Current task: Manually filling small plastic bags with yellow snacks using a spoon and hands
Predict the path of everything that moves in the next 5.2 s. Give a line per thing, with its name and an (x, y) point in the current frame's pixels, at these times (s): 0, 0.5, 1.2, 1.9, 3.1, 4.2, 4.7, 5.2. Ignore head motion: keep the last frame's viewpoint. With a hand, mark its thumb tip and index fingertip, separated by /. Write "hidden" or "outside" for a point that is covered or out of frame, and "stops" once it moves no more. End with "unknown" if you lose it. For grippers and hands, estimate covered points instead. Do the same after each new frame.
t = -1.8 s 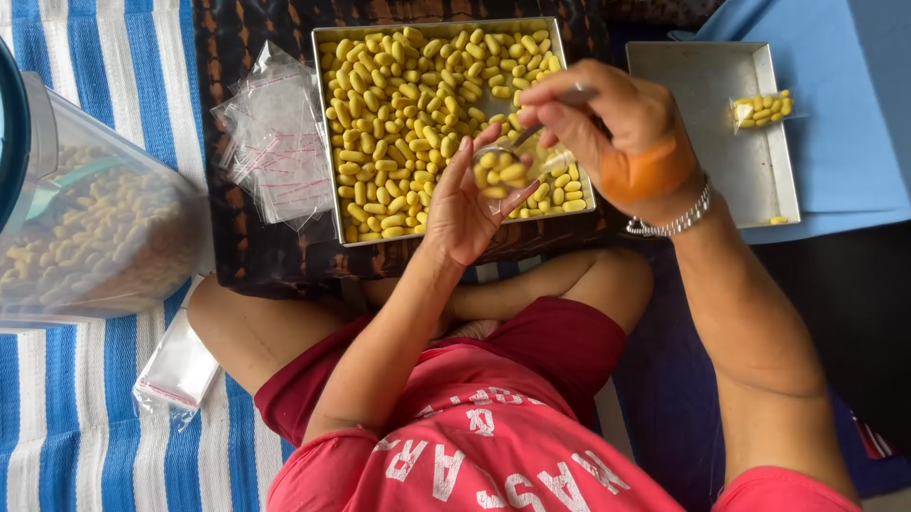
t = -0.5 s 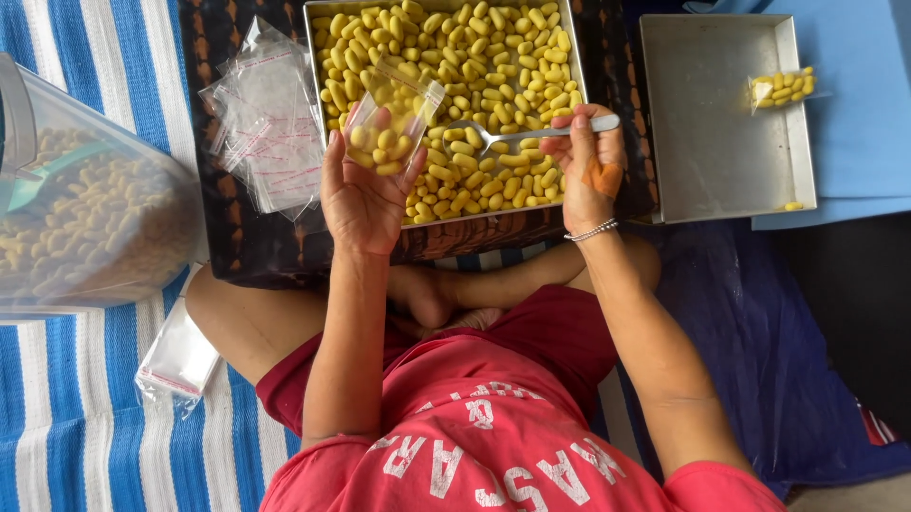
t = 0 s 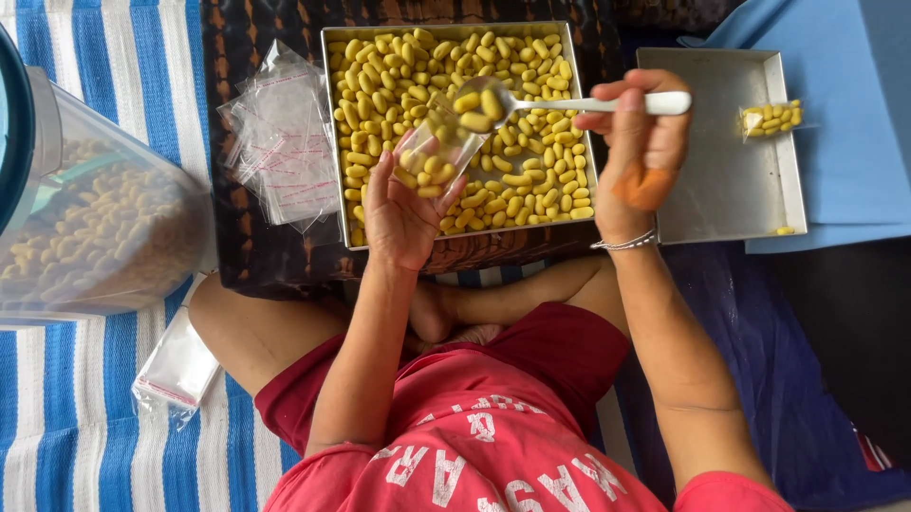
metal spoon: (567, 104) (517, 138) (531, 141) (590, 101) (575, 95) (620, 128) (574, 192) (607, 192)
small clear plastic snack bag: (436, 154) (436, 165) (384, 138) (434, 145) (466, 128) (456, 126) (455, 130) (523, 153)
left hand: (386, 156)/(417, 129) (421, 164)/(426, 134) (353, 144)/(372, 125) (410, 158)/(405, 123) (443, 137)/(436, 99) (437, 142)/(433, 104) (418, 142)/(419, 111) (478, 171)/(483, 138)
right hand: (631, 99)/(633, 75) (563, 143)/(564, 129) (570, 135)/(566, 122) (657, 98)/(664, 73) (622, 120)/(632, 97) (690, 148)/(701, 124) (611, 201)/(654, 178) (517, 197)/(543, 144)

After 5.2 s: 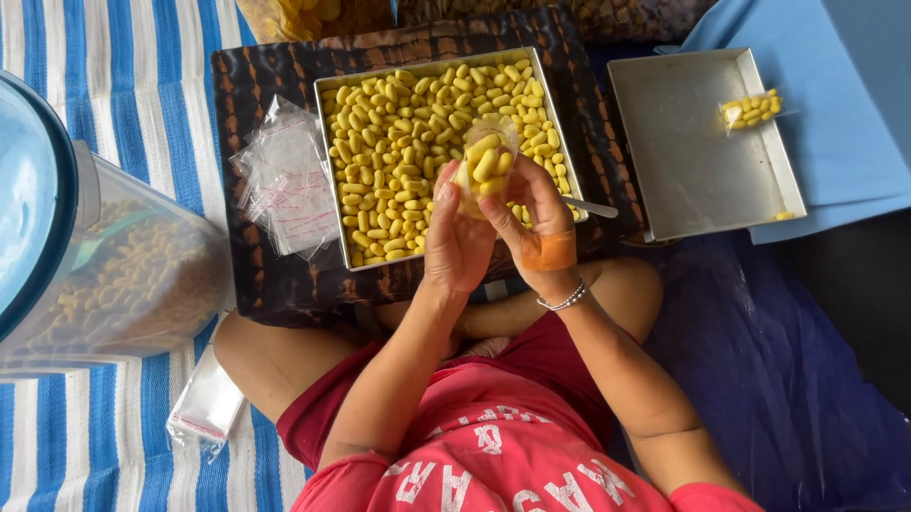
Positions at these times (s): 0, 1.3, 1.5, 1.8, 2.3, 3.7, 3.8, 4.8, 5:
small clear plastic snack bag: (487, 166) (489, 197) (488, 194) (502, 191) (631, 159) (752, 150) (759, 155) hidden hidden
small clear plastic snack bag: hidden hidden hidden hidden hidden hidden (293, 154) (355, 180) (339, 178)
left hand: (449, 188)/(453, 160) (521, 232)/(504, 172) (525, 229)/(506, 176) (537, 216)/(521, 161) (542, 217)/(527, 140) (322, 190)/(305, 156) (313, 194)/(320, 180) (307, 168)/(310, 156) (305, 163)/(310, 154)
right hand: (481, 205)/(497, 156) (499, 199)/(485, 190) (539, 176)/(522, 152) (496, 240)/(508, 184) (612, 185)/(632, 167) (752, 156)/(789, 152) (756, 160)/(794, 149) (354, 225)/(362, 163) (326, 185)/(334, 144)

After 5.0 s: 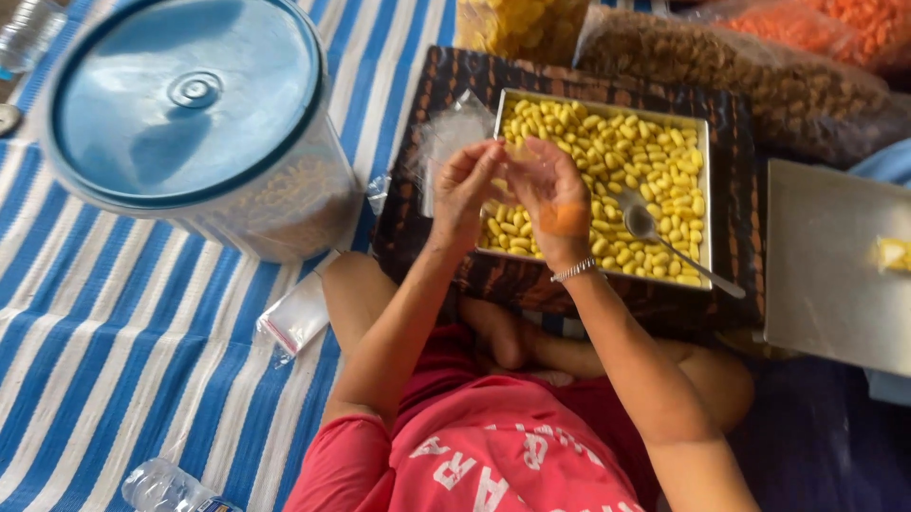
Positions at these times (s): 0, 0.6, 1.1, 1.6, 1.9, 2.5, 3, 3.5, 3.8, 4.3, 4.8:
small clear plastic snack bag: (501, 171) (500, 168) (540, 164) (579, 187) (564, 205) (580, 225) (590, 211) (551, 214) (544, 215) (535, 221) (550, 231)
empty clear plastic bag: hidden (459, 167) (458, 193) (471, 192) stops
left hand: (499, 147)/(502, 141) (456, 147)/(450, 133) (474, 158)/(472, 141) (568, 204)/(566, 199) (575, 216)/(556, 215) (586, 266)/(584, 216) (594, 262)/(579, 187) (537, 207)/(554, 195) (552, 209)/(566, 209) (568, 225)/(575, 207) (572, 254)/(580, 228)
right hand: (512, 170)/(529, 139) (529, 149)/(536, 137) (606, 156)/(618, 139) (638, 187)/(655, 167) (559, 240)/(602, 200) (623, 230)/(636, 203) (615, 219)/(651, 190) (580, 236)/(603, 205) (585, 235)/(609, 207) (573, 244)/(567, 226) (621, 239)/(579, 207)

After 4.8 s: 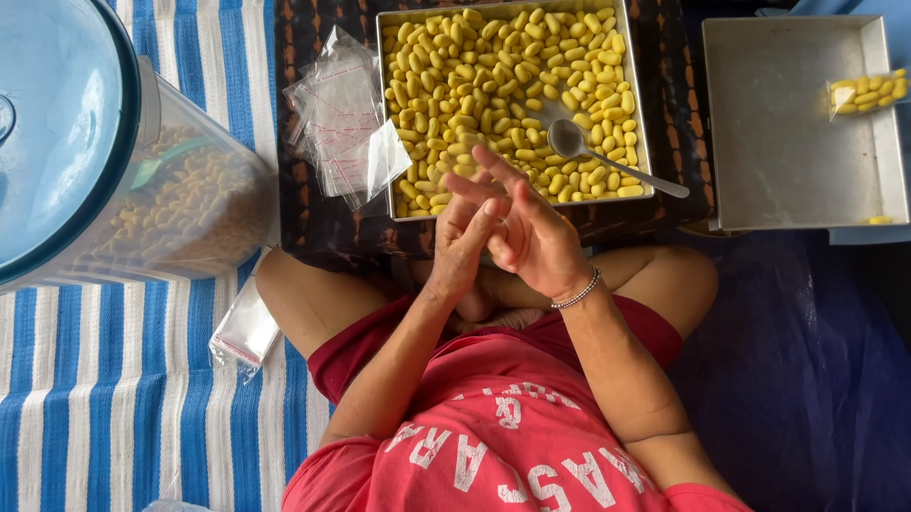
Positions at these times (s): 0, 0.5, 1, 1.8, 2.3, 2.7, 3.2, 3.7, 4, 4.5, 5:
metal spoon: (618, 166) (618, 166) (595, 147) (574, 39) (549, 97) (571, 79) (537, 97) (551, 46) (559, 33) (563, 39) (587, 32)
small clear plastic snack bag: (470, 178) (455, 188) (427, 171) (383, 149) (396, 139) (438, 112) (485, 95) (519, 76) (542, 78) (532, 72) (511, 79)
left hand: (487, 204)/(492, 171) (418, 160)/(432, 126) (374, 140)/(404, 117) (338, 127)/(359, 97) (349, 111)/(372, 91) (397, 80)/(407, 61) (442, 64)/(439, 41) (477, 64)/(480, 44) (492, 68)/(519, 70) (505, 83)/(507, 54) (475, 89)/(484, 58)
right hand: (527, 180)/(483, 149) (518, 175)/(448, 170) (606, 154)/(608, 127) (597, 54)/(588, 44) (571, 98)/(561, 98) (610, 81)/(602, 76) (566, 89)/(561, 96) (579, 39)/(574, 41) (588, 14)/(587, 20) (597, 32)/outside (633, 54)/(623, 43)

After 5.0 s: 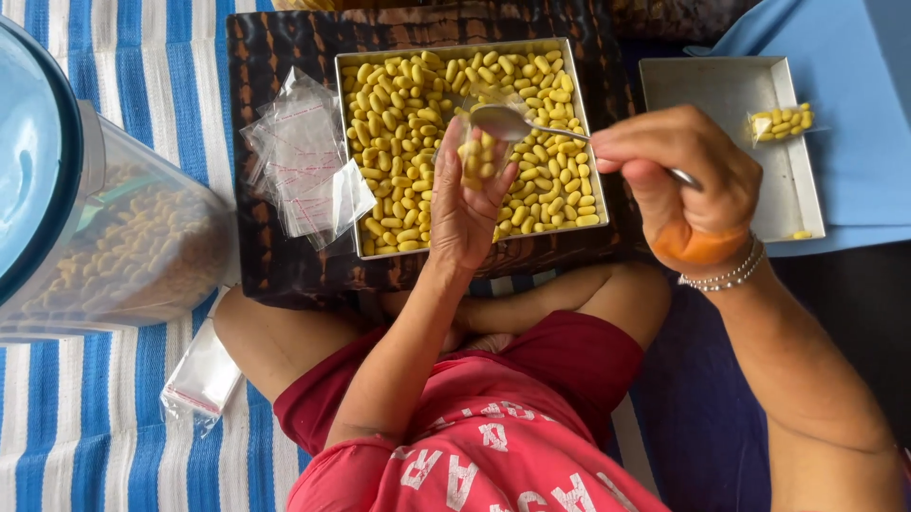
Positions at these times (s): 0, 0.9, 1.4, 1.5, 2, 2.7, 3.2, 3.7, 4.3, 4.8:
metal spoon: (572, 135) (616, 113) (580, 182) (560, 186) (596, 145) (528, 139) (511, 155) (584, 138) (532, 167) (580, 131)
small clear plastic snack bag: (485, 142) (450, 142) (422, 152) (427, 149) (439, 164) (449, 167) (452, 167) (423, 150) (398, 149) (446, 163)
left hand: (450, 155)/(456, 119) (459, 162)/(428, 125) (374, 156)/(397, 132) (378, 155)/(402, 132) (394, 165)/(413, 138) (409, 170)/(426, 139) (422, 165)/(445, 153) (401, 153)/(406, 133) (351, 153)/(383, 131) (407, 170)/(422, 138)
right hand: (619, 157)/(606, 142) (721, 115)/(682, 103) (629, 176)/(615, 167) (612, 172)/(598, 164) (672, 129)/(657, 118) (588, 130)/(577, 112) (574, 151)/(556, 139) (643, 130)/(630, 114) (590, 154)/(578, 142) (663, 118)/(658, 95)

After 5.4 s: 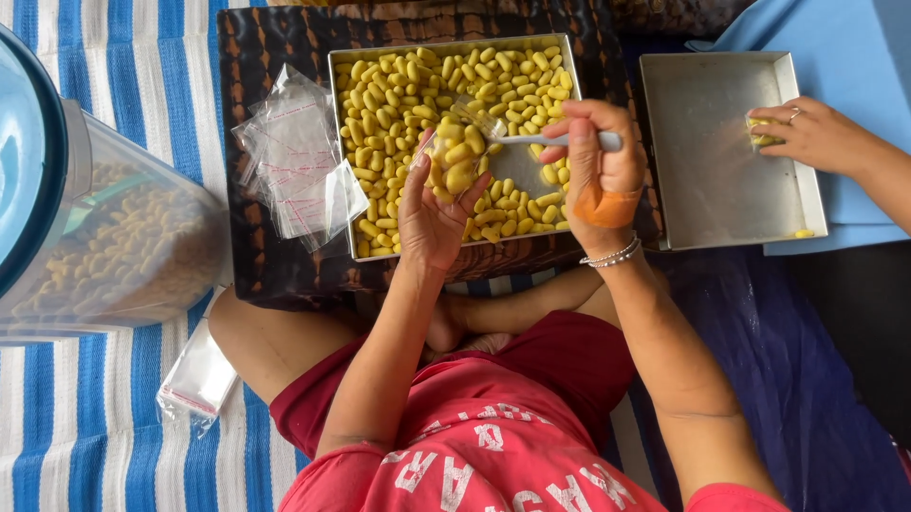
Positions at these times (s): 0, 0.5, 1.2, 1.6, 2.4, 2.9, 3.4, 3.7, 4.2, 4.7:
metal spoon: (532, 139) (546, 118) (552, 130) (587, 152) (624, 240) (624, 240) (624, 240) hidden hidden hidden
small clear plastic snack bag: (460, 154) (457, 145) (458, 154) (444, 141) (489, 141) (508, 175) (515, 161) (522, 180) (521, 183) (531, 179)
left hand: (423, 159)/(431, 127) (427, 144)/(438, 120) (426, 146)/(451, 135) (406, 145)/(434, 131) (444, 148)/(478, 127) (529, 203)/(528, 139) (529, 188)/(525, 115) (535, 206)/(539, 130) (537, 217)/(539, 137) (540, 214)/(537, 136)
right hand: (576, 126)/(567, 109) (598, 132)/(582, 108) (607, 147)/(590, 122) (651, 143)/(643, 123) (472, 195)/(499, 140) (490, 215)/(500, 178) (510, 204)/(541, 145) (548, 180)/(540, 163) (518, 183)/(541, 180) (551, 158)/(548, 138)

